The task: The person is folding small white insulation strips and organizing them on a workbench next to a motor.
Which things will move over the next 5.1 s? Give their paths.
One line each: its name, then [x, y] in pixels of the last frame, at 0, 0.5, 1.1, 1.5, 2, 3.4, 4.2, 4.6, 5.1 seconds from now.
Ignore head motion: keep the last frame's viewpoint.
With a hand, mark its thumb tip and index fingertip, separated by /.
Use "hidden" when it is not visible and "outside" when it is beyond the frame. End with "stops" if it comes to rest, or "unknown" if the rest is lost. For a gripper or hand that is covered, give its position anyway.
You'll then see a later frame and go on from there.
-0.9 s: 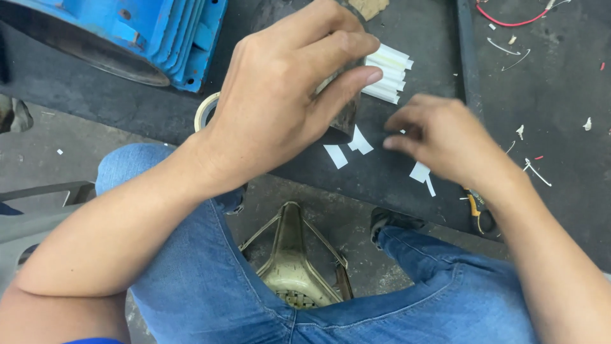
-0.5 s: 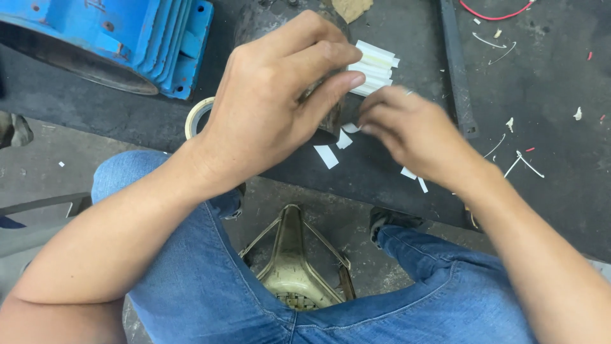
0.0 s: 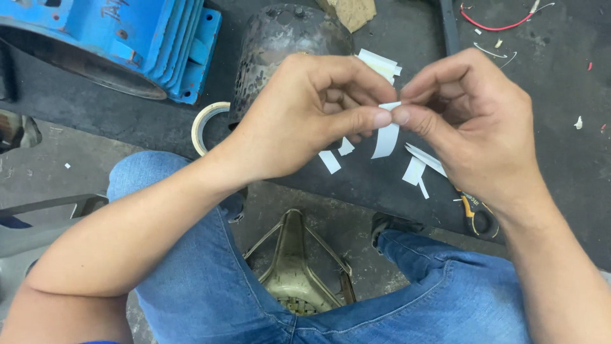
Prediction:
small white insulation strip: [387, 134] [406, 90] [392, 103] [386, 108] [386, 107] [388, 124] [382, 117] [389, 114] [410, 80]
left hand: [395, 121]/[397, 107] [385, 92]/[379, 80] [388, 106]/[388, 96] [378, 108]/[378, 112] [388, 109]/[374, 118] [389, 121]/[387, 133] [383, 120]/[380, 123] [391, 114]/[384, 124] [390, 84]/[402, 88]
right hand: [391, 109]/[413, 93] [391, 99]/[417, 78] [397, 97]/[406, 100] [384, 107]/[393, 114] [383, 110]/[392, 116] [392, 121]/[392, 135] [396, 114]/[398, 122] [398, 102]/[405, 119] [404, 108]/[398, 78]

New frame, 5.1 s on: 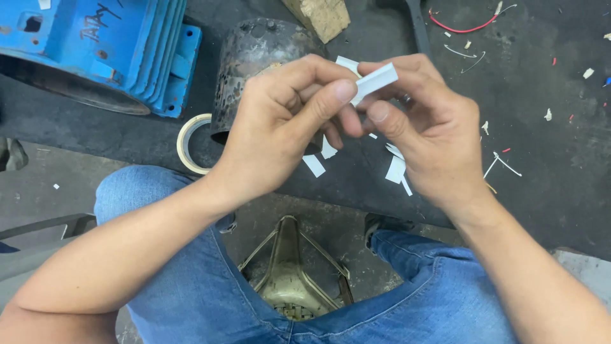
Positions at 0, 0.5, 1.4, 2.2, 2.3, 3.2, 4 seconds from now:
small white insulation strip: [373, 83] [384, 88] [358, 113] [357, 119] [360, 122] [366, 126] [372, 130]
left hand: [350, 88]/[364, 91] [356, 93]/[354, 61] [355, 117]/[355, 102] [350, 119]/[350, 115] [351, 120]/[351, 119] [355, 124]/[351, 124] [361, 124]/[350, 122]
right hand: [370, 110]/[363, 82] [370, 100]/[375, 90] [363, 107]/[368, 103] [362, 112]/[365, 114] [361, 114]/[364, 117] [366, 121]/[374, 120] [376, 119]/[382, 129]

